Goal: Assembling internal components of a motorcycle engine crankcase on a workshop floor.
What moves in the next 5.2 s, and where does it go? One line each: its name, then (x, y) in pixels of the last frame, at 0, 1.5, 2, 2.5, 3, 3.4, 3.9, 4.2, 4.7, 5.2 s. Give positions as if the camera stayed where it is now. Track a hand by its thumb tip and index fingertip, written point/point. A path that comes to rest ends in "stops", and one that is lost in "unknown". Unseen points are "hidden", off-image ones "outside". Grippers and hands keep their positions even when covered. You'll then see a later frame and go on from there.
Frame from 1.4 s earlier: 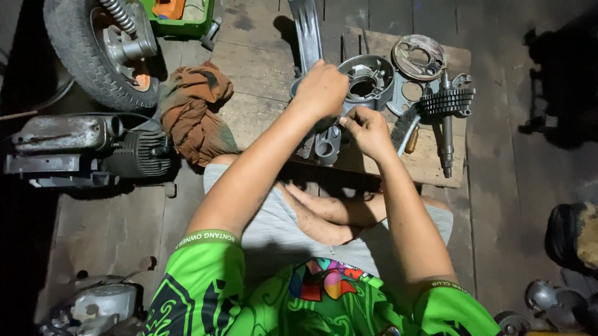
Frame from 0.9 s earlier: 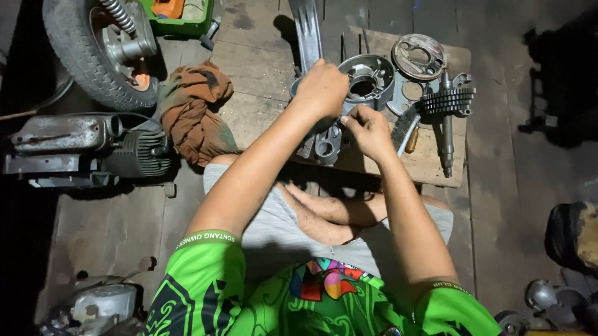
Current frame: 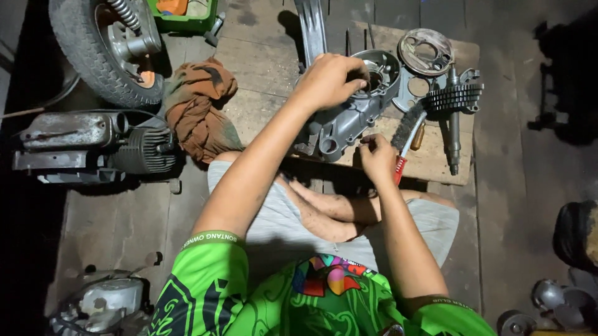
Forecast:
small thin metal ring: hidden hidden hidden hidden hidden hidden (373, 116) (398, 105) (389, 139) (375, 121)
left hand: (369, 85)/(370, 76) (363, 90)/(361, 89) (365, 91)/(361, 89) (365, 94)/(366, 92) (365, 101)/(365, 96) (365, 98)/(364, 96) (369, 95)/(366, 93) (361, 46)/(352, 40) (349, 56)/(330, 54) (274, 60)/(292, 41)
right hand: (364, 145)/(365, 142) (370, 100)/(366, 100) (371, 107)/(364, 109) (367, 114)/(360, 119) (372, 115)/(362, 121) (386, 107)/(384, 108) (363, 117)/(364, 121) (411, 114)/(392, 129) (385, 141)/(382, 148) (407, 136)/(397, 139)

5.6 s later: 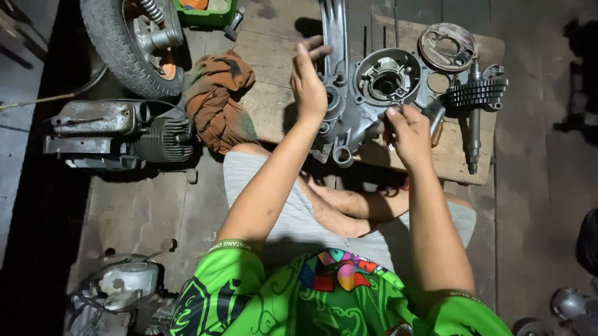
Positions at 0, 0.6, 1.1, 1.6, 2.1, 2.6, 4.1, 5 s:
wire brush with red handle: (435, 121) (435, 121) (435, 121) (435, 121) (435, 121) (435, 121) (378, 106) (371, 76)
small thin metal ring: (377, 97) (354, 64) (356, 63) (353, 63) (399, 102) hidden hidden (396, 146)
left hand: (299, 50)/(319, 40) (281, 61)/(291, 46) (292, 60)/(299, 48) (340, 60)/(342, 55) (355, 62)/(350, 56) (343, 58)/(345, 56) (346, 56)/(333, 48) (347, 60)/(333, 46)
right hand: (390, 109)/(394, 128) (362, 76)/(355, 64) (367, 71)/(359, 62) (365, 73)/(351, 77) (406, 96)/(397, 102) (435, 119)/(435, 135) (392, 132)/(394, 116) (384, 89)/(374, 81)

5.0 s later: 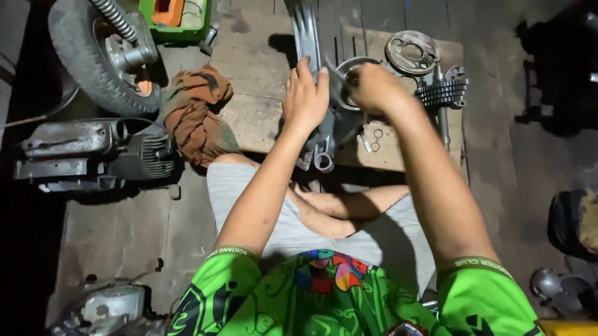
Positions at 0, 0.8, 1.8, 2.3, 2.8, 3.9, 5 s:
wire brush with red handle: (344, 84) (337, 74) (351, 111) (348, 109) (360, 133) (351, 102) (349, 99)
left hand: (322, 69)/(308, 57) (322, 69)/(310, 63) (326, 71)/(314, 66) (327, 71)/(315, 66) (324, 69)/(315, 75) stops
right hand: (359, 95)/(349, 88) (352, 84)/(342, 85) (363, 133)/(359, 117) (356, 145)/(355, 121) (392, 165)/(368, 137) (356, 122)/(356, 105) (355, 111)/(352, 95)

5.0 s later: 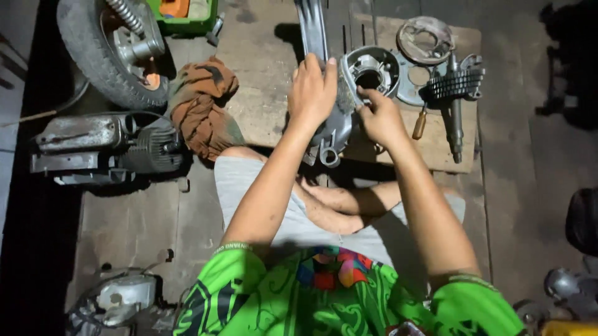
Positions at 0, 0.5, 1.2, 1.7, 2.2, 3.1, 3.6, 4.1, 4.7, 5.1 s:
wire brush with red handle: (354, 93) (349, 89) (355, 100) (344, 79) (353, 91) (348, 82) (352, 106) (342, 77) (348, 93) (349, 89)
right hand: (360, 106)/(357, 89) (356, 109)/(351, 88) (381, 112)/(368, 121) (366, 95)/(362, 100) (381, 100)/(381, 112) (366, 88)/(353, 86) (380, 119)/(370, 128) (360, 91)/(342, 77) (381, 105)/(369, 113) (373, 104)/(372, 116)

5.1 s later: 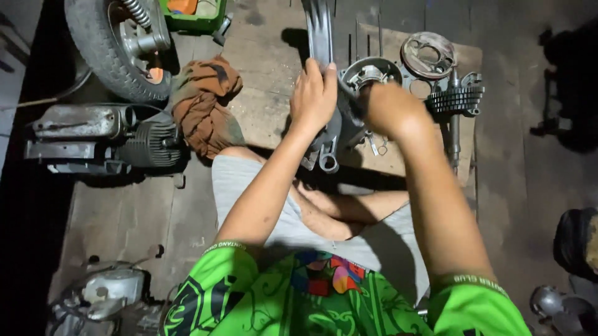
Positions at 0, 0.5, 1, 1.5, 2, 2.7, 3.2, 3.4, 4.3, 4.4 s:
wire brush with red handle: (352, 97) (346, 92) (351, 83) (351, 103) (346, 86) (347, 90) (355, 97) (348, 104) (350, 89) (354, 82)
right hand: (375, 113)/(373, 125) (369, 106)/(357, 104) (370, 94)/(363, 96) (369, 117)/(370, 120) (362, 97)/(362, 103) (360, 106)/(349, 93) (366, 112)/(361, 98) (359, 127)/(351, 110) (349, 126)/(351, 95) (361, 114)/(359, 85)

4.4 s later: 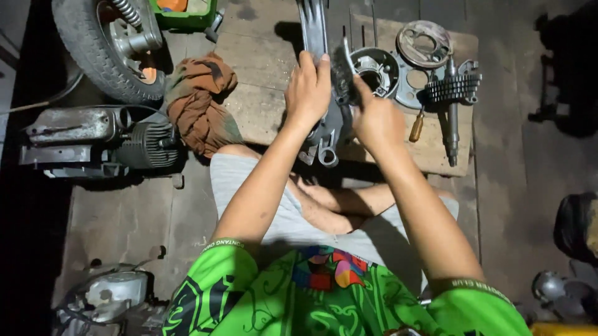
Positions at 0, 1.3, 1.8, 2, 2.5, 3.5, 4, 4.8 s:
wire brush with red handle: (351, 73) (359, 108) (362, 113) (359, 102) (359, 104) (353, 89) (362, 105) (363, 133)
right hand: (359, 105)/(356, 76) (369, 132)/(362, 109) (379, 131)/(368, 112) (368, 121)/(363, 101) (368, 122)/(360, 101) (357, 113)/(358, 89) (369, 128)/(366, 104) (370, 169)/(368, 141)

